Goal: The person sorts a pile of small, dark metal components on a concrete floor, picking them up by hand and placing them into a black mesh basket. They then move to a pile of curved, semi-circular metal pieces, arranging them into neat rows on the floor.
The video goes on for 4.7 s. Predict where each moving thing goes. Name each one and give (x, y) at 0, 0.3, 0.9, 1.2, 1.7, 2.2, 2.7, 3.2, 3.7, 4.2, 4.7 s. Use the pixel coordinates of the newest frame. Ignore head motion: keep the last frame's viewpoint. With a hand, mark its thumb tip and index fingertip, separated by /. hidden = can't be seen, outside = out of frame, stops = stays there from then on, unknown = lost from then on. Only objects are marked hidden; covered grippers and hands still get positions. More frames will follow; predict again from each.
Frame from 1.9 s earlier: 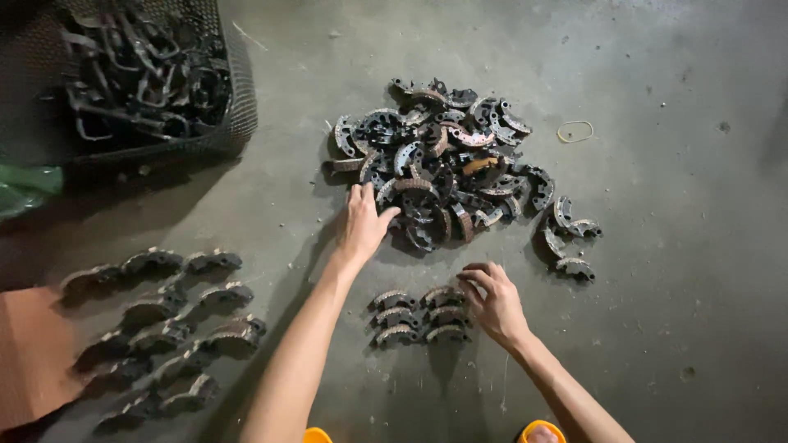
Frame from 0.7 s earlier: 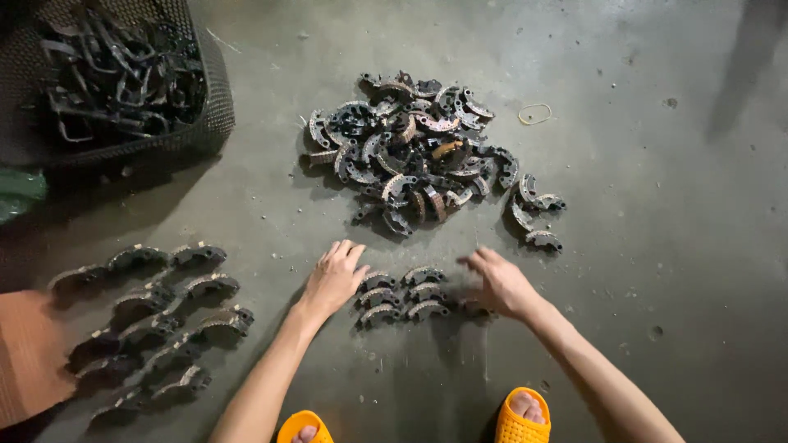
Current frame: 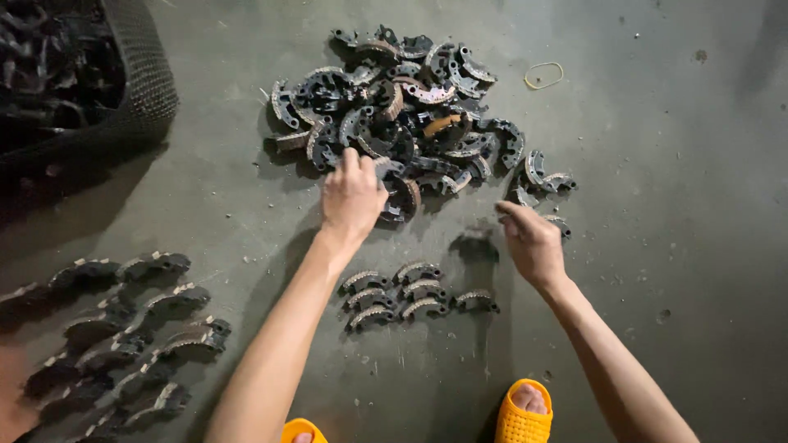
curved brake shoe: (384, 169) (320, 192) (350, 260) (365, 250) (422, 272) (532, 261) (617, 213) (580, 215) (582, 211) (609, 204) (609, 204)
curved brake shoe: (480, 234) (475, 263) (512, 209) (587, 184) (585, 184) (585, 184) (585, 184) (607, 175) (604, 192) stops
curved brake shoe: (558, 225) (558, 225) (558, 225) (558, 225) (558, 225) (558, 225) (558, 225) (558, 225) (558, 225) (569, 230) (607, 220)
left hand: (374, 185)/(364, 172) (316, 194)/(301, 186) (335, 249)/(329, 226) (349, 246)/(347, 227) (405, 274)/(411, 249) (355, 282)/(352, 254) (317, 257)/(315, 225) (314, 263)/(308, 231) (319, 265)/(311, 237) (283, 269)/(269, 240) (274, 258)/(265, 226)
right hand: (507, 221)/(495, 207) (505, 236)/(507, 223) (505, 227)/(518, 223) (593, 192)/(604, 191) (424, 262)/(418, 245) (524, 267)/(524, 244) (615, 205)/(622, 198) (618, 180)/(613, 165) (590, 214)/(593, 184) (571, 220)/(551, 228) (607, 214)/(651, 180)

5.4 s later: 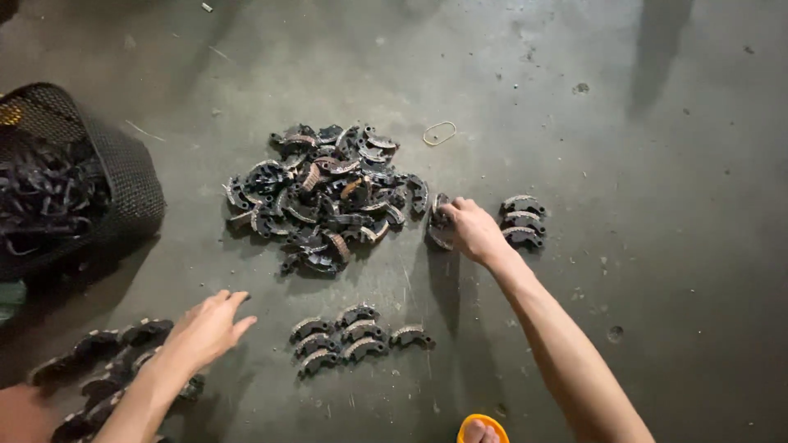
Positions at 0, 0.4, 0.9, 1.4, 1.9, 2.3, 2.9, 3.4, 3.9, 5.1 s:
curved brake shoe: (441, 209) (470, 185) (444, 176) stops
curved brake shoe: (467, 218) (467, 218) (469, 216) (466, 183) stops
curved brake shoe: (438, 236) (438, 236) (438, 236) (444, 232) (456, 157) (464, 120) stops
curved brake shoe: hidden hidden hidden hidden hidden (384, 195) (418, 272) (407, 319) stops
curved brake shoe: hidden hidden hidden hidden hidden hidden hidden hidden (399, 218) (402, 303)
left hand: (250, 321)/(243, 298) (260, 336)/(257, 309) (256, 323)/(250, 301) (247, 325)/(243, 303) (249, 328)/(244, 306) (226, 357)/(217, 333) (231, 342)/(229, 321) (233, 340)/(230, 320) (240, 334)/(236, 313) (241, 332)/(238, 309)
right hand: (451, 237)/(444, 210) (474, 198)/(477, 181) (492, 223)/(479, 202) (443, 247)/(455, 220) (446, 208)/(457, 188) (385, 207)/(384, 198) (410, 267)/(407, 263) (399, 291)/(404, 284) (394, 225)/(410, 209) (409, 230)/(410, 219)

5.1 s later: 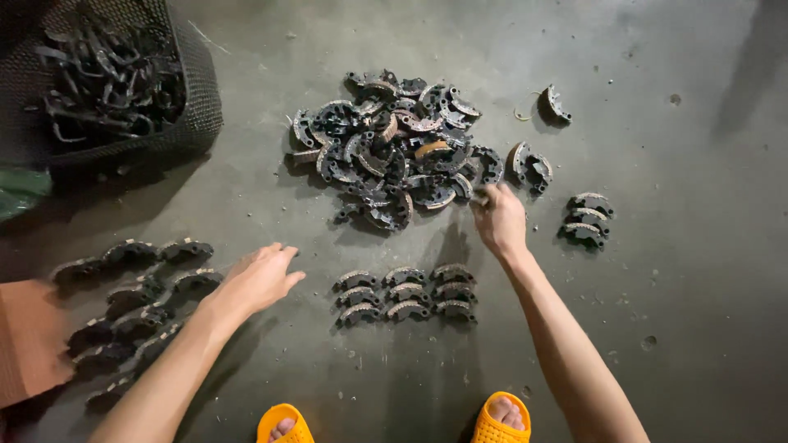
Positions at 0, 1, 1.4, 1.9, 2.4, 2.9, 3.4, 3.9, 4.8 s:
curved brake shoe: (481, 197) (490, 204) (493, 230) (450, 264) stops
curved brake shoe: (489, 162) (489, 162) (489, 162) (489, 162) (512, 169) (499, 170) stops
curved brake shoe: hidden (462, 198) (462, 198) (462, 198) (525, 186) (508, 191) stops
curved brake shoe: (433, 199) (433, 199) (433, 199) (433, 199) (433, 199) (438, 203) (494, 208) stops
curved brake shoe: hidden hidden hidden hidden (400, 166) (397, 158) (351, 200) (363, 242) (356, 268)
left hand: (298, 275)/(292, 250) (315, 273)/(308, 252) (315, 273)/(308, 250) (311, 267)/(304, 245) (403, 209)/(395, 194) (407, 174)/(403, 162) (336, 195)/(338, 181) (296, 249)/(294, 240) (336, 259)/(333, 250)
right hand: (472, 206)/(476, 195) (481, 202)/(501, 216) (497, 245)/(498, 221) (471, 226)/(468, 212) (515, 198)/(518, 186) (440, 214)/(433, 197) (406, 201)/(418, 180) (375, 252)/(384, 238) (380, 222)/(387, 207)

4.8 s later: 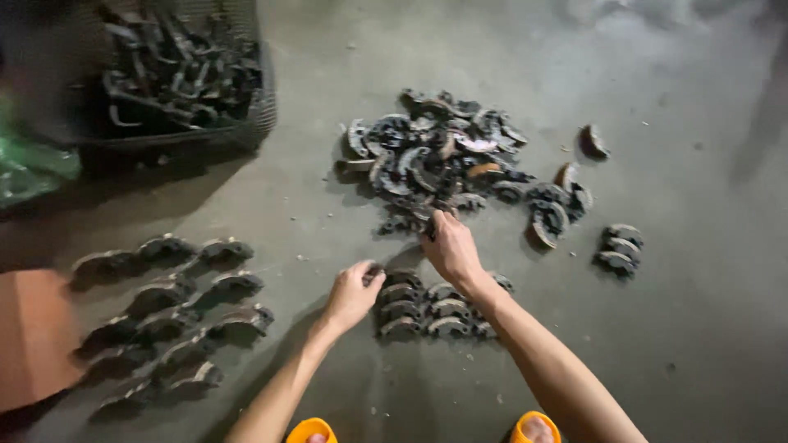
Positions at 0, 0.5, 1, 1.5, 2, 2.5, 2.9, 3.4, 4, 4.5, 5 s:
curved brake shoe: (435, 225) (463, 288) (560, 233) (567, 215) stops
curved brake shoe: hidden hidden hidden (535, 198) (542, 212) (453, 278) (438, 275) (438, 287) stops
curved brake shoe: hidden (440, 225) (440, 225) (440, 225) (440, 225) (440, 225) (440, 225) (440, 225) (468, 259) (524, 283) (621, 224)
left hand: (385, 275)/(378, 266) (483, 298)/(467, 277) (402, 298)/(389, 263) (389, 295)/(364, 254) (383, 293)/(372, 263) (376, 292)/(367, 269) (390, 337)/(390, 275) (386, 340)/(387, 283) (432, 285)/(419, 282) (468, 306)/(452, 290) (373, 299)/(362, 288)
right hand: (425, 241)/(434, 227) (474, 305)/(485, 295) (584, 239)/(576, 239) (529, 201)/(538, 185) (548, 217)/(546, 214) (475, 277)/(472, 256) (442, 276)/(439, 263) (444, 263)/(442, 260) (453, 273)/(454, 246) (536, 274)/(536, 277) (640, 234)/(631, 218)

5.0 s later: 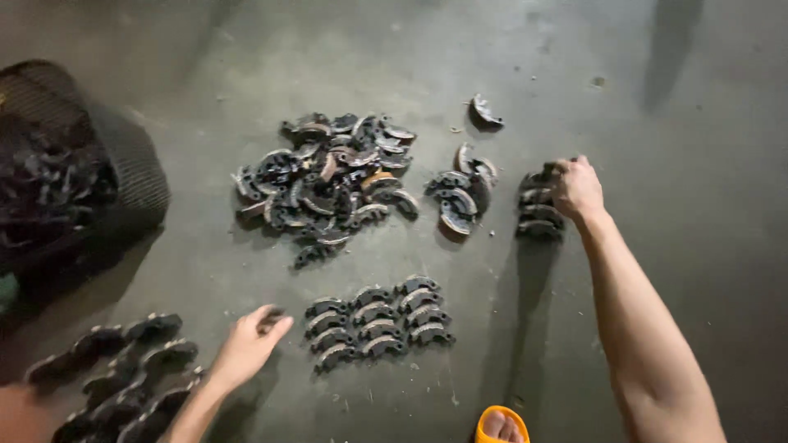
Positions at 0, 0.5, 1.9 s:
left hand: (285, 324)/(282, 315) (329, 230)/(329, 223) (328, 277)/(300, 288)
right hand: (562, 185)/(551, 170) (422, 209)/(415, 202) (598, 247)/(611, 230)

